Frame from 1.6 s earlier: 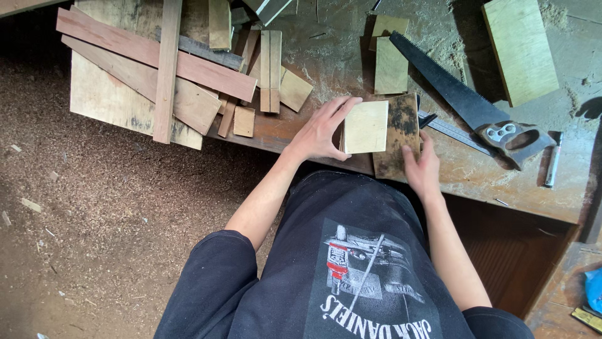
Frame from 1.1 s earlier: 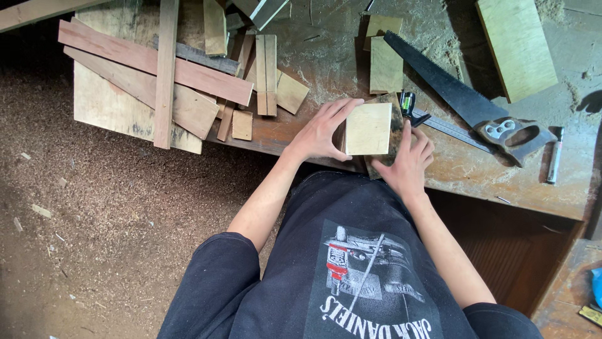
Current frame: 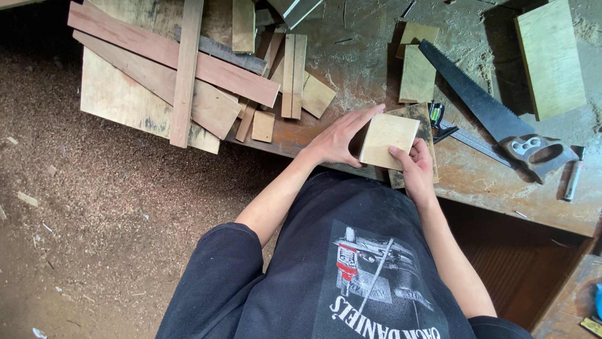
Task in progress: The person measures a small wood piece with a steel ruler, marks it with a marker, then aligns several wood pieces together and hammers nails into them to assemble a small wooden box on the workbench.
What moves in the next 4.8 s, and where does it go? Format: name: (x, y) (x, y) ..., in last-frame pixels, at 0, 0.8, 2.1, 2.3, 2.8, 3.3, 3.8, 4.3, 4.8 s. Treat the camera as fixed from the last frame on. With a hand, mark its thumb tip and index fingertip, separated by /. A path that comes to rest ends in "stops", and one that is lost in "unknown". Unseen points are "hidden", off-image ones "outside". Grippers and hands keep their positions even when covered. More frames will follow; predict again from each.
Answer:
pale square plywood piece: (389, 141) (387, 144) (323, 125) (339, 123) (384, 142) (388, 140) (384, 138) stops
small metal nail: hidden hidden hidden (349, 73) (400, 116) (388, 125) (379, 125) stops
left hand: (358, 170)/(380, 103) (354, 162)/(377, 105) (302, 154)/(282, 99) (316, 151)/(303, 91) (355, 162)/(373, 105) (362, 163)/(379, 105) (358, 162)/(367, 105) (359, 169)/(364, 104) (380, 147)/(385, 113)
right hand: (394, 147)/(399, 140) (389, 147)/(396, 138) (341, 47)/(344, 43) (353, 70)/(356, 68) (403, 120)/(407, 115) (396, 129)/(392, 124) (390, 128)/(384, 123) stops

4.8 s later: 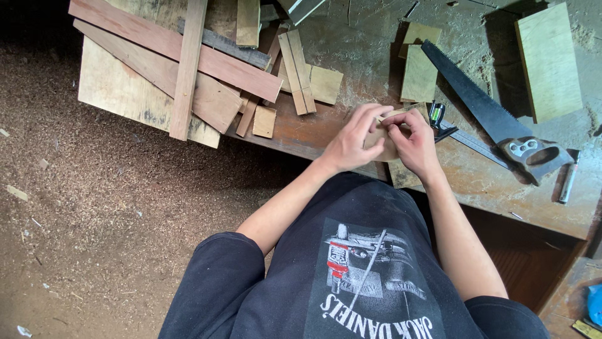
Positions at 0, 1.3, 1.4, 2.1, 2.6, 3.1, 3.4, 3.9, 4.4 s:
pale square plywood piece: (385, 139) (389, 135) (390, 136) (406, 138) (417, 143) stops
small metal nail: (380, 121) hidden hidden hidden hidden hidden hidden hidden outside
left hand: (383, 142)/(390, 108) (391, 133)/(392, 127) (395, 133)/(394, 127) (416, 136)/(414, 130) (438, 143)/(436, 139) (507, 189)/(513, 184) outside outside outside
right hand: (392, 126)/(388, 120) (426, 123)/(428, 121) (432, 125)/(433, 124) (422, 141)/(428, 126) (441, 154)/(462, 139) (496, 196)/(498, 187) (588, 209)/(585, 199) outside outside

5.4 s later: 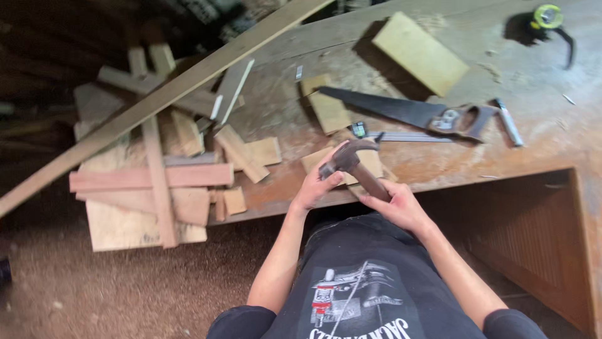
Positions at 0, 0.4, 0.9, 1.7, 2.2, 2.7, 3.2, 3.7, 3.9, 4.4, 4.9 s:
pale square plywood piece: (367, 165) (367, 165) (367, 165) (367, 165) (353, 165) (326, 167) (317, 170) stops
tan plywood piece with dark smudge: (315, 162) (315, 162) (315, 162) (326, 168) (316, 172) (304, 178) (297, 186) (297, 184) (299, 184) (298, 183) (293, 186)
claw hammer with wooden handle: (371, 182) (321, 207) (352, 198) (382, 166) (375, 159) (361, 151) (349, 151) stops
left hand: (344, 174)/(347, 141) (272, 218)/(276, 192) (300, 203)/(309, 185) (337, 192)/(315, 151) (316, 199)/(298, 155) (304, 206)/(281, 161) (308, 209)/(275, 160) (304, 206)/(279, 160) stops
right hand: (364, 199)/(365, 189) (300, 234)/(297, 214) (354, 220)/(367, 216) (363, 182)/(371, 174) (353, 171)/(362, 165) (327, 166)/(330, 162) (317, 167)/(321, 162) (319, 168)/(322, 163) stops

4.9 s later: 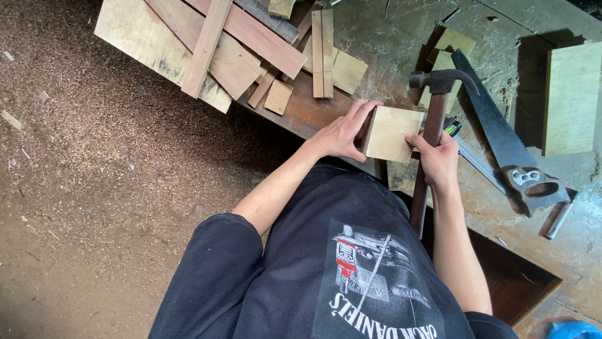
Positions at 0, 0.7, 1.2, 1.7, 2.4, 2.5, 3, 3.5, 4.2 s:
left hand: (362, 161)/(380, 102) (362, 161)/(382, 102) (365, 168)/(385, 96) (385, 114)/(385, 101) (381, 106)/(385, 97) (383, 107)/(386, 98) (383, 110)/(386, 103) (384, 110)/(386, 104) (378, 112)/(382, 105)

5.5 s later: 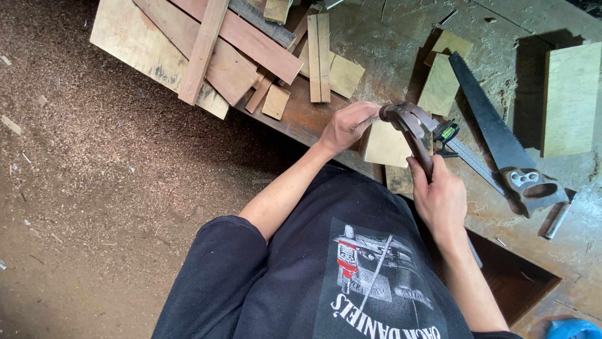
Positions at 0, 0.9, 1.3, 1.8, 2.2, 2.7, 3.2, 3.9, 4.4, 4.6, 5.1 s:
pale square plywood piece: (390, 141) (389, 140) (385, 137) (389, 139) (391, 138) (418, 145) (405, 142) (326, 133) stops
claw hammer with wooden handle: (424, 162) (418, 161) (415, 163) (413, 161) (424, 156) (455, 155) (447, 146) (356, 128) (344, 148) (341, 154) (337, 164)
small metal nail: hidden hidden hidden hidden (381, 116) (410, 122) (390, 118) (304, 124) (301, 122) (301, 122) hidden
left hand: (377, 118)/(382, 110) (366, 119)/(377, 112) (369, 114)/(373, 109) (369, 118)/(377, 109) (372, 118)/(380, 111) (407, 124)/(412, 117) (386, 121)/(390, 115) (301, 127)/(303, 121) (298, 126)/(300, 120) (298, 126)/(300, 120) (301, 130)/(301, 125)
right hand: (410, 161)/(427, 172) (406, 164)/(420, 169) (404, 166)/(419, 169) (400, 162)/(414, 167) (405, 152)/(420, 161) (427, 153)/(442, 161) (420, 147)/(433, 152) (340, 133)/(353, 132) (332, 154)/(341, 152) (331, 161)/(339, 160) (327, 164)/(338, 165)

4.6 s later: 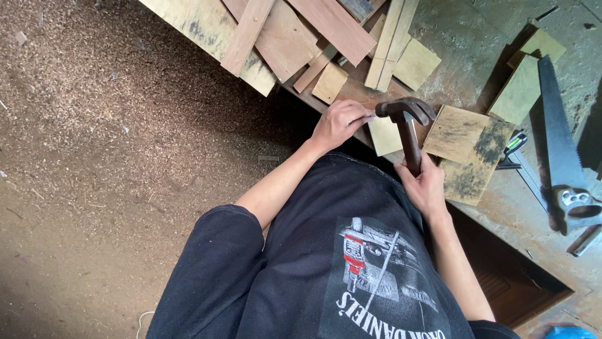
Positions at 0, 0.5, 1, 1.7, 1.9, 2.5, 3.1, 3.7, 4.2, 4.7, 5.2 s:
claw hammer with wooden handle: (412, 157) (409, 168) (403, 168) (395, 166) (392, 168) (394, 166) (391, 168) (395, 166) stops
right hand: (398, 164)/(408, 163) (399, 168)/(407, 170) (394, 170)/(404, 175) (385, 168)/(394, 172) (383, 171)/(392, 172) (385, 169)/(393, 171) (382, 172)/(392, 175) (386, 170)/(395, 172) stops

